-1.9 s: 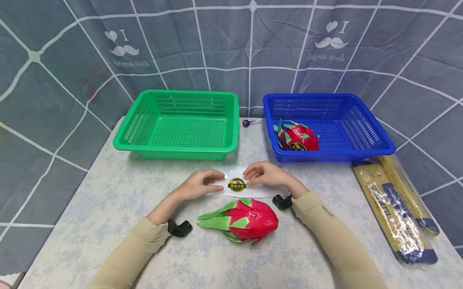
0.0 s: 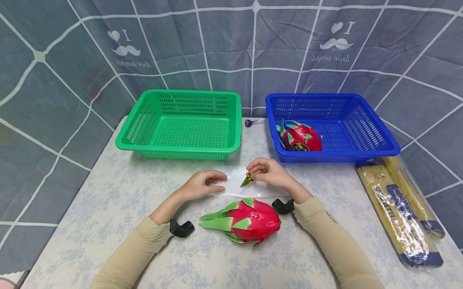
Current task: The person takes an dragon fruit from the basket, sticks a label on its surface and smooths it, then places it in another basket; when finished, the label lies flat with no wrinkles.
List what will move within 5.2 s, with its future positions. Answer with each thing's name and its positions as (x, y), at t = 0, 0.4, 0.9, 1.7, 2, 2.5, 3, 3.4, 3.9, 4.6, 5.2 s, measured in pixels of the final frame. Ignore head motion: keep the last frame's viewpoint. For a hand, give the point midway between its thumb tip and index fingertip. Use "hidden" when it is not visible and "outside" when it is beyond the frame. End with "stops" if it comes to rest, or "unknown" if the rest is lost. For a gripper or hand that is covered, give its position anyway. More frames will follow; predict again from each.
round black and gold label sticker: (247, 180) (257, 188) (263, 218) (262, 218) (260, 220) stops
left hand: (223, 183) (237, 196) (252, 216) (252, 215) (256, 218) (259, 216) (259, 220) (252, 205) (251, 203) (256, 213) (255, 218)
right hand: (247, 174) (257, 181) (262, 209) (262, 212) (257, 206) (249, 205) (253, 201) (251, 204) (249, 205) (251, 203) (251, 211)

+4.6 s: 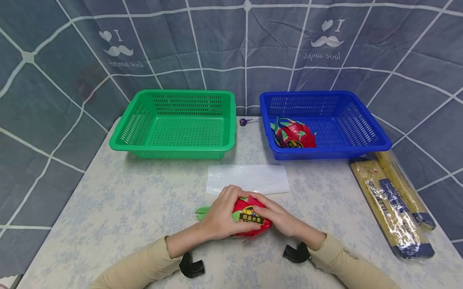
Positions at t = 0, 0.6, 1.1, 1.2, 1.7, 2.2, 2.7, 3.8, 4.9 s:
red dragon fruit with green tips: (244, 217) (245, 216) (245, 215) (245, 215) (244, 217) (244, 219) (244, 219) (258, 221) (335, 119)
round black and gold label sticker: (251, 217) (252, 217) (253, 215) (253, 215) (253, 217) (253, 218) (254, 219) (271, 222) (337, 123)
left hand: (251, 210) (250, 215) (247, 207) (248, 207) (248, 205) (243, 204) (248, 205) (253, 216) (273, 147)
right hand: (246, 200) (246, 209) (251, 200) (249, 198) (245, 196) (243, 199) (245, 200) (265, 214) (341, 119)

